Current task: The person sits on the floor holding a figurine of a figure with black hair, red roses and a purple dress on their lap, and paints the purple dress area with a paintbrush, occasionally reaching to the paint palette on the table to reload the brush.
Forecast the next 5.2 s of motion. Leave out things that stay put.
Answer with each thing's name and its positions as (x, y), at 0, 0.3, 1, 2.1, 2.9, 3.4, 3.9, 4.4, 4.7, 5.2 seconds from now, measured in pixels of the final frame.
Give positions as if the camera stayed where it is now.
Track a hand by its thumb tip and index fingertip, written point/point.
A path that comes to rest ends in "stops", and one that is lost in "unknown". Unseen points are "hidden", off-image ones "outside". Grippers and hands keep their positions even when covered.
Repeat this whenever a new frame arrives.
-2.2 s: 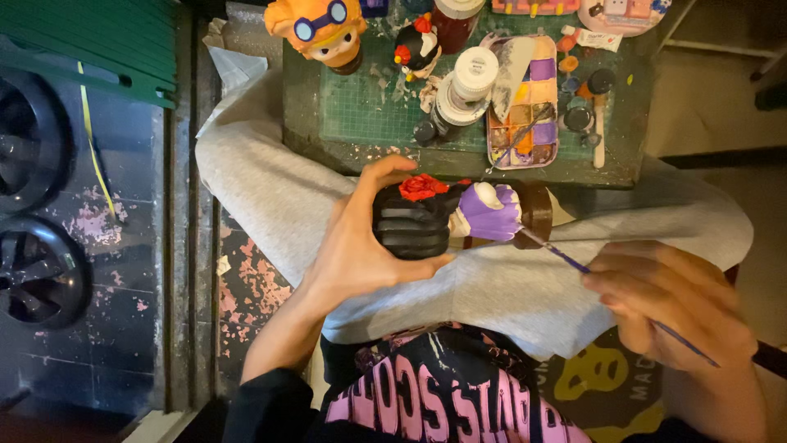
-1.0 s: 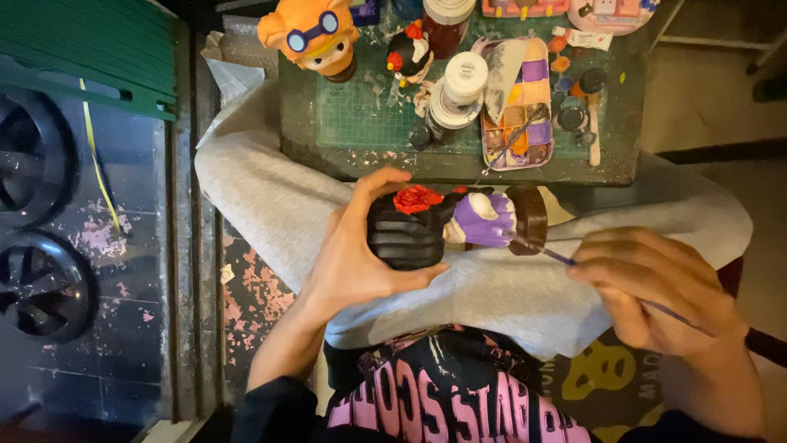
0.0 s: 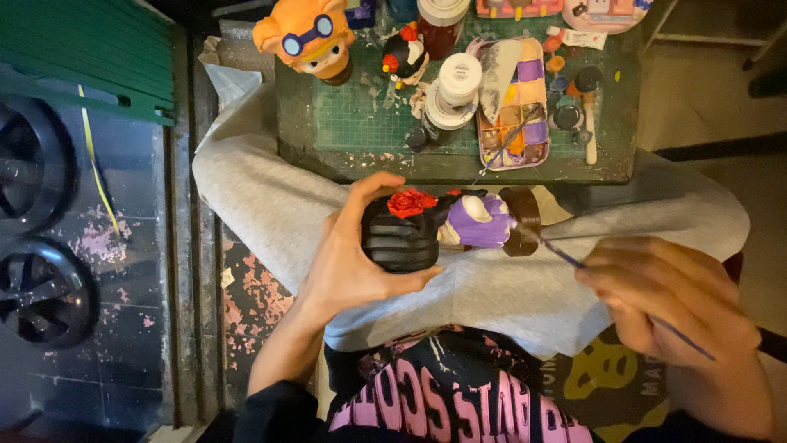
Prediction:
thin blue paintbrush: (611, 288) (606, 296) (601, 307) (591, 316) (606, 208) (611, 221) (576, 185) (618, 242) (580, 316) (585, 298)
right hand: (599, 271)/(596, 268) (594, 287)/(591, 274) (591, 284)/(590, 278) (586, 299)/(581, 289) (609, 200)/(595, 207) (613, 205)/(603, 212) (571, 173)/(566, 189) (643, 247)/(640, 228) (561, 309)/(566, 291) (575, 277)/(576, 273)

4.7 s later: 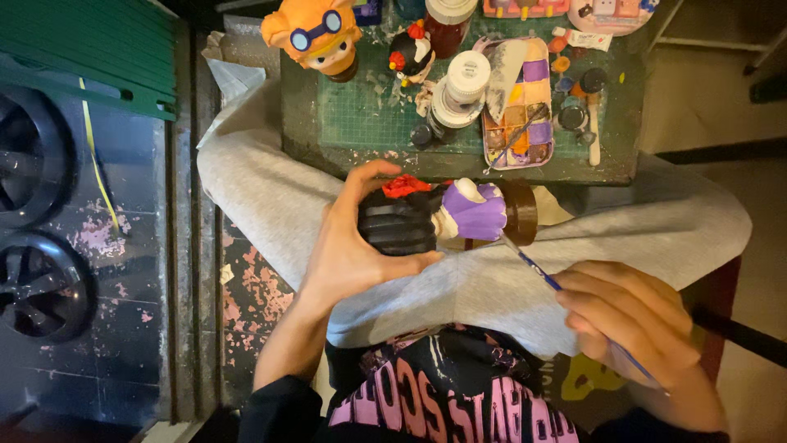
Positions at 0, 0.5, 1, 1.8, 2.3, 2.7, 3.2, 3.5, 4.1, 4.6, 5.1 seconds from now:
thin blue paintbrush: (584, 315) (589, 298) (580, 302) (600, 289) (615, 272) (605, 285) (590, 300) (606, 289) (607, 284) (578, 306) (561, 309)
right hand: (566, 308)/(571, 290) (579, 277)/(581, 272) (569, 284)/(572, 283) (582, 263)/(581, 261) (606, 258)/(604, 253) (596, 271)/(593, 262) (559, 290)/(571, 274) (583, 269)/(588, 267) (592, 260)/(590, 262) (564, 293)/(572, 278) (546, 299)/(557, 286)

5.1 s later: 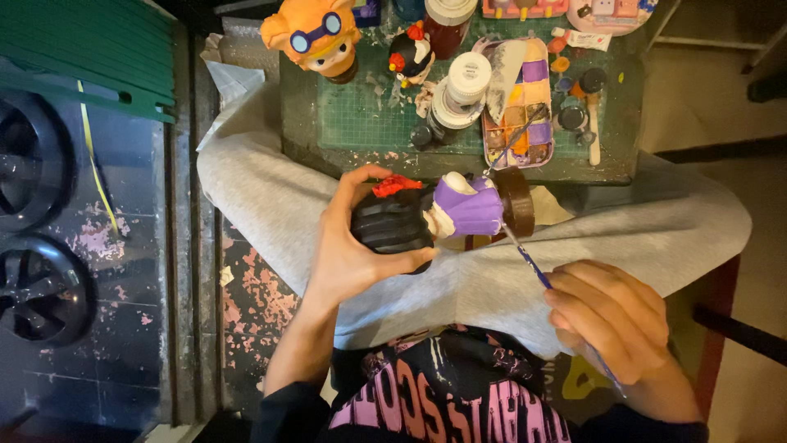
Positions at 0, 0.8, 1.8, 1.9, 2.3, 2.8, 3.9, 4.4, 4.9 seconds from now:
thin blue paintbrush: (563, 309) (564, 308) (579, 289) (582, 299) (590, 284) (559, 294) stops
left hand: (429, 256)/(388, 172) (430, 249)/(383, 163) (431, 250)/(381, 163) (432, 251)/(383, 162) (431, 249)/(384, 164) (424, 238)/(388, 170) stops
right hand: (548, 300)/(559, 286) (550, 308)/(558, 290) (574, 271)/(573, 269) (575, 278)/(573, 269) (580, 264)/(575, 263) (566, 291)/(565, 278) (568, 282)/(568, 269) (562, 279)/(562, 268) (561, 282)/(559, 271)

